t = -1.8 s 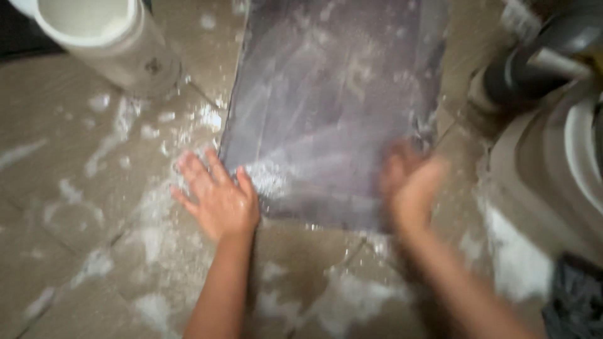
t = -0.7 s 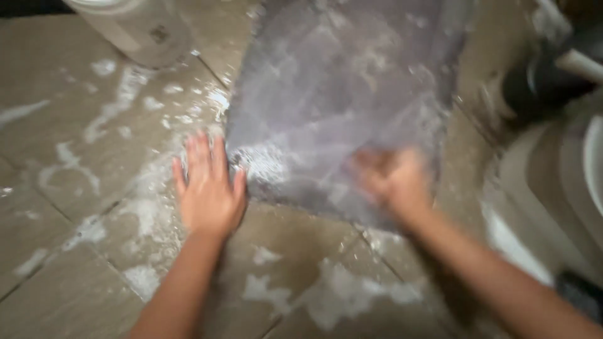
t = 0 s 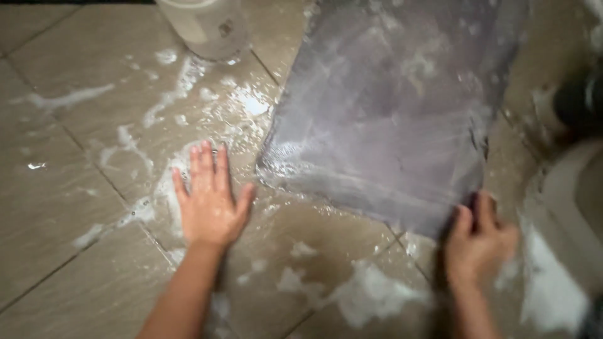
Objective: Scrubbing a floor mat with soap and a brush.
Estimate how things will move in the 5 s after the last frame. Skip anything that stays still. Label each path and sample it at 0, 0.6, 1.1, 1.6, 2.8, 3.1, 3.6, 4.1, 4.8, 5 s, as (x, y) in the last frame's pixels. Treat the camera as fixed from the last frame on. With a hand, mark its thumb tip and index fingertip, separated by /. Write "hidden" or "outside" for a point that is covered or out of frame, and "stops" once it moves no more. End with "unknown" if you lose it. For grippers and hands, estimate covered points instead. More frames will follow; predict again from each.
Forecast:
small dark scrub brush: (473, 209) (451, 145) (417, 76) (369, 59) (418, 74) (330, 133) (335, 154) (448, 84) (397, 68) (404, 27)
left hand: (252, 181)/(220, 143) (282, 165)/(246, 127) (286, 171)/(244, 129) (288, 172)/(241, 127) (289, 179)/(230, 131) (290, 179)/(235, 128) (292, 178)/(237, 122) (290, 170)/(237, 126) (320, 193)/(292, 110) (318, 187)/(288, 105)
right hand: (446, 203)/(462, 191) (436, 153)/(449, 146) (419, 76)/(428, 80) (363, 69)/(375, 52) (391, 88)/(396, 76) (339, 113)/(344, 103) (340, 139)/(351, 134) (441, 83)/(441, 69) (374, 77)/(392, 66) (381, 50)/(404, 33)

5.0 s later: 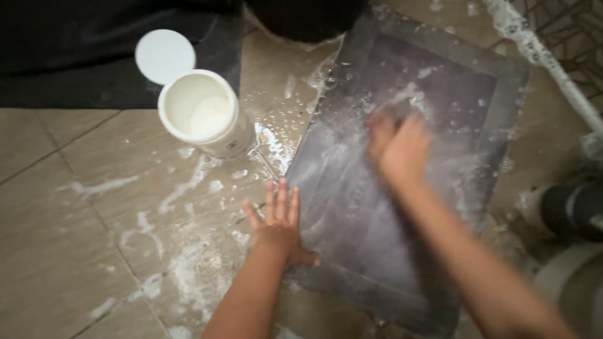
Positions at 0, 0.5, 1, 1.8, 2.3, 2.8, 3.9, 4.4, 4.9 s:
small dark scrub brush: (394, 121) (358, 140) (341, 153) (362, 57) (447, 102) (452, 128) (389, 226) (413, 231) (446, 237)
left hand: (323, 268)/(295, 190) (323, 257)/(284, 187) (321, 259)/(287, 191) (310, 251)/(292, 191) (306, 252)/(290, 191) (319, 262)/(285, 191) (326, 197)/(331, 129) (330, 194)/(335, 126) (331, 193)/(337, 126)
right hand: (375, 139)/(395, 124) (348, 139)/(363, 132) (337, 150)/(348, 136) (325, 91)/(333, 80) (429, 104)/(435, 105) (434, 131)/(441, 128) (379, 210)/(392, 206) (410, 208)/(429, 199) (431, 240)/(432, 220)

